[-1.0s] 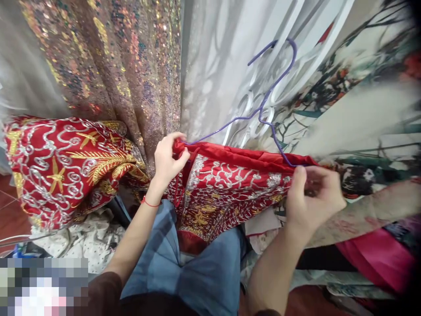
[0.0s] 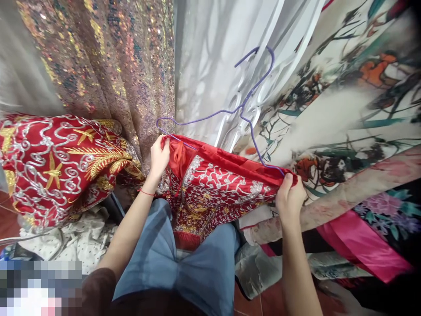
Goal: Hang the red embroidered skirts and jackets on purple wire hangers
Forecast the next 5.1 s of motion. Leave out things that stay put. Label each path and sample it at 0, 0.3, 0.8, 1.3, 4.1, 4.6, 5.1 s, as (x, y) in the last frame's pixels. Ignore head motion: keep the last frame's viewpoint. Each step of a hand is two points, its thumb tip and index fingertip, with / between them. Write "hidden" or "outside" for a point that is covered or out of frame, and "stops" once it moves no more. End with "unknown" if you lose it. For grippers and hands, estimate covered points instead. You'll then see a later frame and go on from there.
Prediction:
red embroidered skirt: (214, 186) (214, 195) (203, 224) (204, 242) outside (29, 181) outside
left hand: (170, 139)/(172, 141) (169, 147)/(173, 141) (162, 156)/(162, 152) (167, 203)/(155, 205) unknown
right hand: (289, 174)/(282, 175) (259, 207)/(271, 198) (250, 242)/(254, 235) (263, 257)/(261, 246) outside (38, 220)/(22, 206) (91, 204)/(86, 190)

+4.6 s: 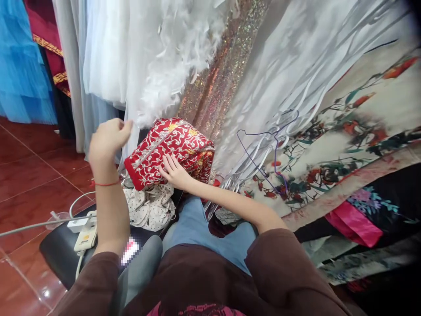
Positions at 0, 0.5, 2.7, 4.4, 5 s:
red embroidered skirt: (170, 151) (167, 154) (257, 132) (249, 190) (258, 188)
right hand: (168, 172)/(161, 164) (201, 168)/(196, 161) (296, 135)/(373, 121) (281, 195)/(278, 196) (299, 197)/(295, 199)

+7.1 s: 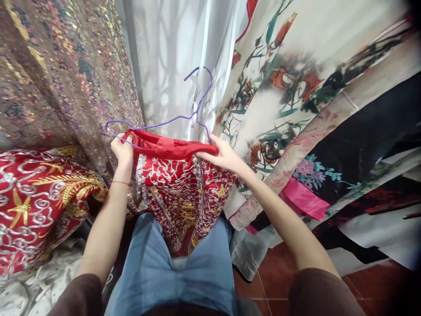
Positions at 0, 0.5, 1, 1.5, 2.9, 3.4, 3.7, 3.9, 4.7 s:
red embroidered skirt: (181, 186) (180, 179) (185, 178) (177, 175) (181, 171) (178, 165) (177, 165) (178, 163) (186, 172)
purple wire hanger: (193, 121) (193, 118) (199, 123) (203, 120) stops
left hand: (130, 136)/(131, 135) (145, 119)/(141, 123) (134, 123)/(141, 124) (126, 117)/(131, 128) (140, 124)/(136, 124) (152, 124)/(148, 123) (141, 115)/(136, 116) (147, 121)/(144, 123) (144, 131)/(155, 133)
right hand: (199, 151)/(206, 148) (200, 147)/(205, 144) (207, 149)/(211, 147) (206, 150)/(209, 145) (210, 153)/(217, 149) (214, 152)/(220, 147) (220, 150)/(218, 141) (223, 151)/(218, 139) (170, 145)/(172, 139)

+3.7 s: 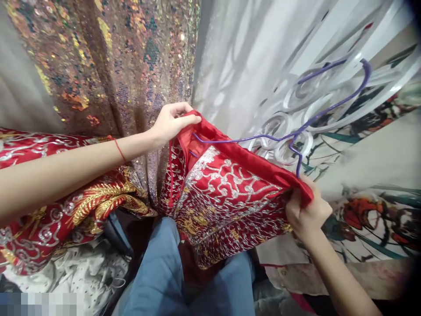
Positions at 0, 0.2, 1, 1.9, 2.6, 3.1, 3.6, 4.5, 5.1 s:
red embroidered skirt: (227, 193) (230, 193) (239, 209) (245, 206) (237, 200) (247, 202) (243, 201) (251, 203) (251, 209)
purple wire hanger: (288, 140) (296, 143) stops
left hand: (199, 119)/(192, 120) (205, 129)/(199, 130) (198, 142)/(210, 145) (209, 130)/(206, 130) (209, 132)/(208, 131) (209, 131)/(205, 132) (206, 132)/(206, 133) (209, 131)/(208, 131) (175, 218)/(173, 210)
right hand: (294, 187)/(291, 172) (302, 192)/(300, 174) (223, 164)/(225, 155) (219, 157)/(206, 153) (206, 113)/(213, 108) (186, 194)/(185, 197) (186, 190)/(181, 198) (187, 198)/(181, 201) (182, 206)/(175, 212)

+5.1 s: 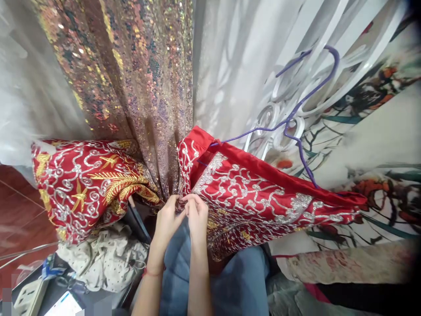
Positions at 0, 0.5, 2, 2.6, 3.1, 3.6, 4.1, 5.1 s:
red embroidered skirt: (253, 197) (254, 198) (242, 207) (262, 200) (262, 201) (261, 207) (261, 203) (266, 209)
left hand: (184, 207)/(182, 201) (193, 201)/(196, 204) (198, 126)/(192, 141) (181, 123)/(186, 142) (188, 142)/(187, 159) (190, 187)/(186, 174) (195, 190)/(194, 196) (204, 193)/(201, 200)
right hand: (189, 195)/(183, 201) (196, 188)/(188, 189) (348, 211)/(332, 202) outside/(393, 187) (211, 183)/(212, 184) (200, 187)/(195, 195) (196, 187)/(192, 193) (201, 132)/(207, 141)

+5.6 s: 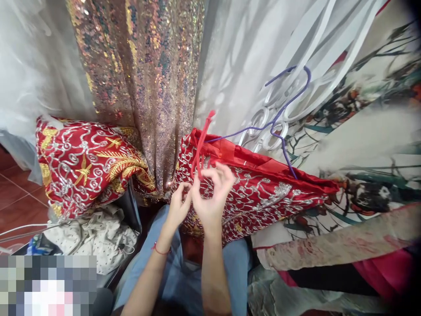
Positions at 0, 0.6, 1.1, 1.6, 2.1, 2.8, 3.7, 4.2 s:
left hand: (193, 189)/(193, 190) (200, 197)/(202, 198) (201, 199)/(203, 196) (198, 195)/(197, 193) (200, 199)/(200, 198) (197, 195)/(195, 194) (193, 197)/(190, 199) (192, 176)/(185, 167)
right hand: (198, 178)/(213, 162) (193, 235)/(199, 203) (188, 247)/(197, 212) (213, 227)/(211, 213) (194, 223)/(191, 225) (211, 197)/(202, 192) (192, 190)/(191, 198) (204, 180)/(201, 172)

